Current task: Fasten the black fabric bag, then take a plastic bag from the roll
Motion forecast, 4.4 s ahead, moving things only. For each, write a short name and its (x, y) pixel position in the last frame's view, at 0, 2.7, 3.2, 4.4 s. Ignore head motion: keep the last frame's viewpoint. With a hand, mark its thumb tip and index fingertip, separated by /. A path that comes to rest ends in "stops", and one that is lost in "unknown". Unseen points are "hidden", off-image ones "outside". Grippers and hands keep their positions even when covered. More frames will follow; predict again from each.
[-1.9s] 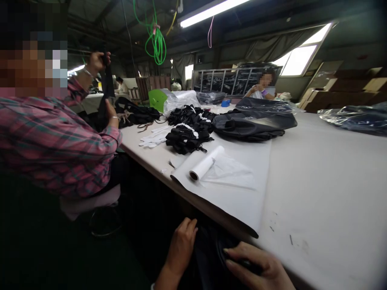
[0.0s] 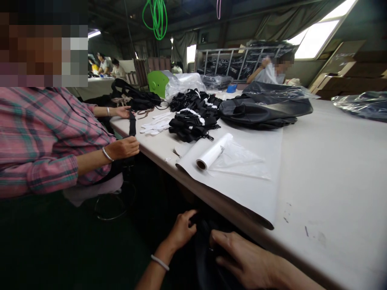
black fabric bag: (210, 258) outside outside (232, 283)
folded black strap with clips: (219, 246) (204, 251) (208, 248) outside
left hand: (193, 227)/(200, 212) outside (203, 272)/(202, 281) (217, 269)/(215, 279)
right hand: (222, 261)/(214, 254) (209, 264)/(209, 258) (212, 260)/(207, 255) outside

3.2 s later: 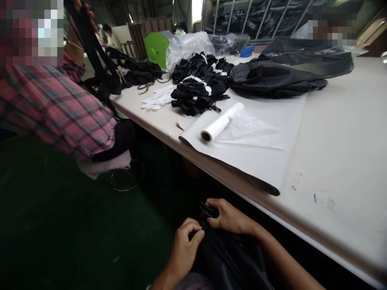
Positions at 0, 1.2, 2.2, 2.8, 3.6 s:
black fabric bag: (230, 258) (230, 237) (237, 249) (243, 259) (307, 288)
folded black strap with clips: (209, 211) (238, 261) (244, 251) (266, 240) (298, 223)
left hand: (204, 229)/(203, 235) (216, 226)/(214, 234) (219, 227)/(216, 240) (218, 226)/(215, 234) (249, 227)/(255, 230)
right hand: (213, 220)/(208, 217) (244, 256)/(226, 248) (239, 253)/(230, 253) (236, 246)/(227, 244) (293, 224)/(280, 226)

